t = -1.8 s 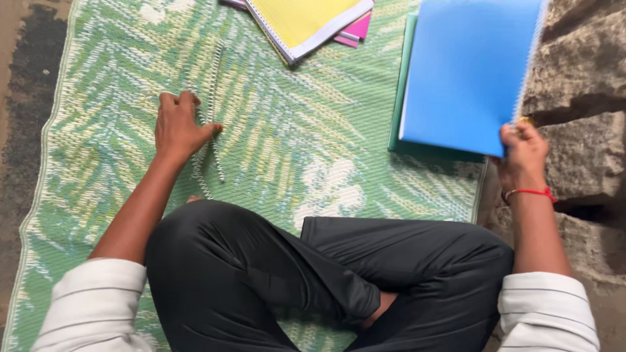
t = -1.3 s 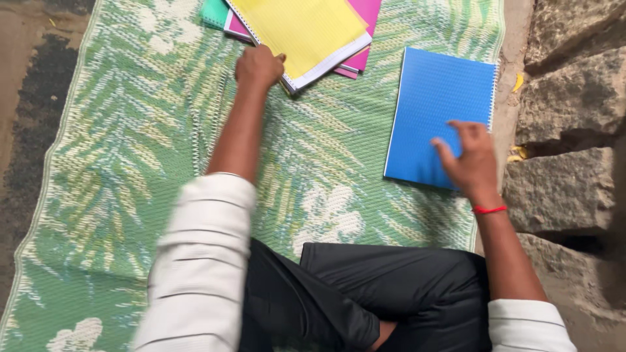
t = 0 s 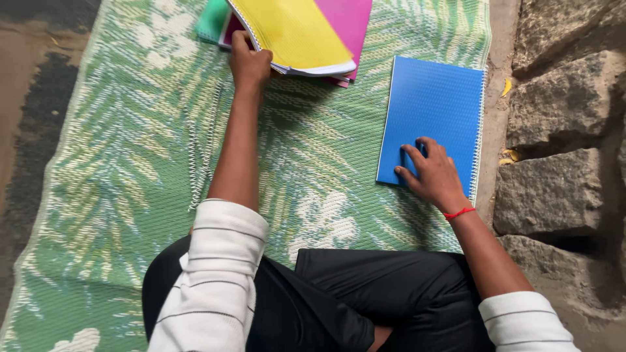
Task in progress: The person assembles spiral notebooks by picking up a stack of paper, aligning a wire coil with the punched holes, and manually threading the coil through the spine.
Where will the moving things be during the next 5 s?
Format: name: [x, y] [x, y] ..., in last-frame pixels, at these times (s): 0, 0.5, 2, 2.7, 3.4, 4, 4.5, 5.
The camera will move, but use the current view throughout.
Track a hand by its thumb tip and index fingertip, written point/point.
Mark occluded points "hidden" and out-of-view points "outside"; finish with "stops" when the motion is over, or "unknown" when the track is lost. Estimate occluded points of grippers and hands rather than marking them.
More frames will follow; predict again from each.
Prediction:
yellow-covered punched paper stack: [291, 29] [335, 129] [355, 170] [356, 176] [351, 169] [362, 170] [344, 195] [288, 223]
left hand: [266, 53]/[254, 37] [274, 148]/[265, 115] [304, 164]/[306, 158] [311, 168]/[311, 154] [315, 166]/[314, 151] [319, 165]/[316, 156] [301, 174]/[302, 156] [274, 192]/[266, 178]
right hand: [398, 171]/[405, 147] [443, 144]/[394, 144] [379, 193]/[380, 183] [368, 194]/[373, 176] [367, 196]/[370, 184] [370, 194]/[375, 184] [407, 194]/[387, 168] [366, 204]/[362, 194]

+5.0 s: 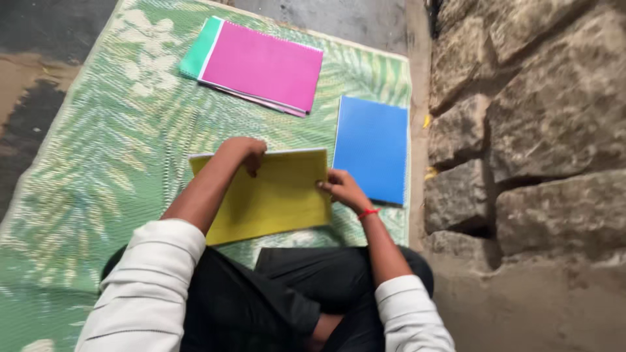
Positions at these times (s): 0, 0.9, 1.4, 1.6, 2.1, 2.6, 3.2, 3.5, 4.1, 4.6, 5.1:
yellow-covered punched paper stack: [266, 194] [273, 198] [271, 199] [271, 199] [271, 199] [270, 199] [265, 201] [267, 202] [279, 180] [290, 135] [285, 136]
left hand: [256, 179]/[250, 172] [307, 162]/[309, 148] [311, 167]/[316, 152] [310, 166]/[315, 150] [311, 166]/[315, 152] [308, 167]/[318, 151] [311, 167]/[313, 157] [312, 168]/[314, 159] [282, 138]/[271, 119] [242, 130]/[242, 127] [251, 146]/[248, 133]
right hand: [324, 185]/[322, 181] [320, 173]/[322, 163] [319, 171]/[320, 159] [318, 169]/[319, 158] [319, 170]/[316, 163] [321, 167]/[321, 161] [318, 169]/[322, 158] [320, 170]/[320, 165] [321, 163]/[321, 159] [346, 140]/[348, 134] [322, 160]/[327, 148]

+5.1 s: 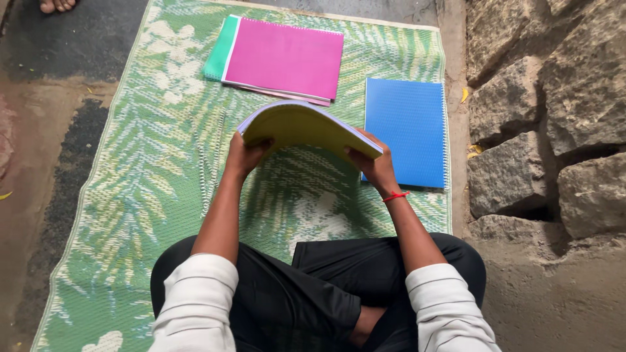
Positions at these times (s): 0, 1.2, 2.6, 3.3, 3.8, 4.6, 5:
yellow-covered punched paper stack: [308, 125] [315, 121] [295, 192] [290, 190] [288, 189] [286, 192] [286, 194]
left hand: [272, 139]/[268, 125] [274, 137]/[273, 131] [329, 148]/[328, 132] [336, 153]/[336, 145] [335, 149]/[334, 146] [334, 156]/[335, 150] [336, 154]/[335, 153]
right hand: [350, 150]/[355, 136] [350, 146]/[351, 141] [331, 193]/[327, 185] [340, 164]/[343, 151] [339, 162]/[341, 153] [335, 168]/[336, 153] [337, 167]/[337, 158]

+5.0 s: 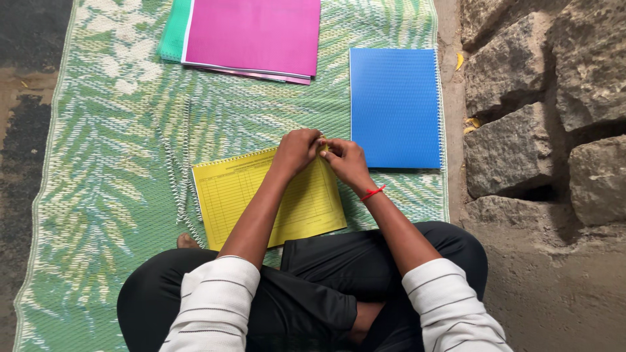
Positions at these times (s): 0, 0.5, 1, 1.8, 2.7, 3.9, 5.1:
white spiral binding coil: [186, 151] [186, 151] [189, 128] [239, 102] [268, 128] [361, 102] [345, 190]
left hand: [321, 140]/[320, 138] [249, 104]/[243, 92] [195, 128]/[185, 127] [247, 91]/[231, 92] [257, 149]/[245, 133] [313, 117]/[307, 109] [307, 151]/[297, 147]
right hand: [323, 153]/[323, 142] [321, 155]/[323, 148] [322, 154]/[327, 148] [337, 116]/[338, 101] [292, 136]/[290, 124] [366, 109]/[362, 115] [340, 143]/[337, 148]

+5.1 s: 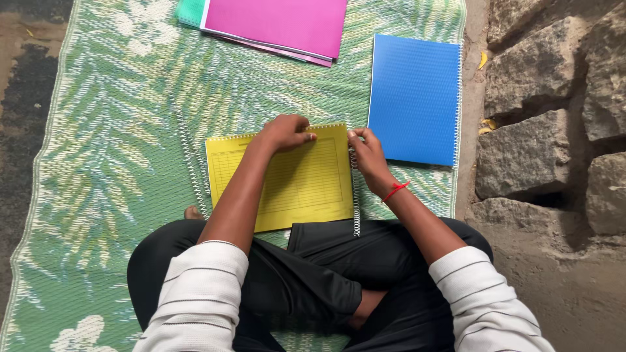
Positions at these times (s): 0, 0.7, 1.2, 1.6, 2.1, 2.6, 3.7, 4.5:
white spiral binding coil: [355, 181] [372, 176] [350, 177] [374, 174] [374, 117] [369, 125] [355, 128] [352, 128]
left hand: [317, 138]/[306, 132] [321, 136]/[322, 123] [330, 133]/[337, 110] [329, 135]/[338, 120] [341, 123]/[340, 122] [343, 122]/[341, 120] [344, 123]/[343, 121] [338, 128]/[340, 125]
right hand: [352, 133]/[348, 137] [357, 121]/[358, 132] [342, 136]/[337, 133] [355, 121]/[360, 112] [373, 111]/[372, 105] [356, 124]/[354, 118] [351, 127]/[350, 125] [353, 126]/[352, 136]

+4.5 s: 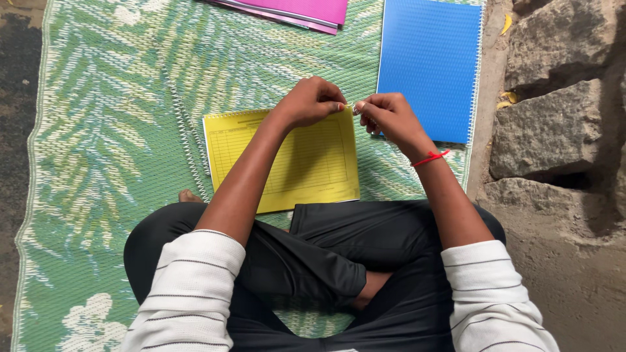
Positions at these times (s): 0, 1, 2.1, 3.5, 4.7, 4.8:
right hand: [356, 106]/[356, 117] [366, 100]/[364, 94] [362, 98]/[360, 103] [354, 109]/[358, 105] [351, 106]/[351, 104] [354, 105]/[352, 103]

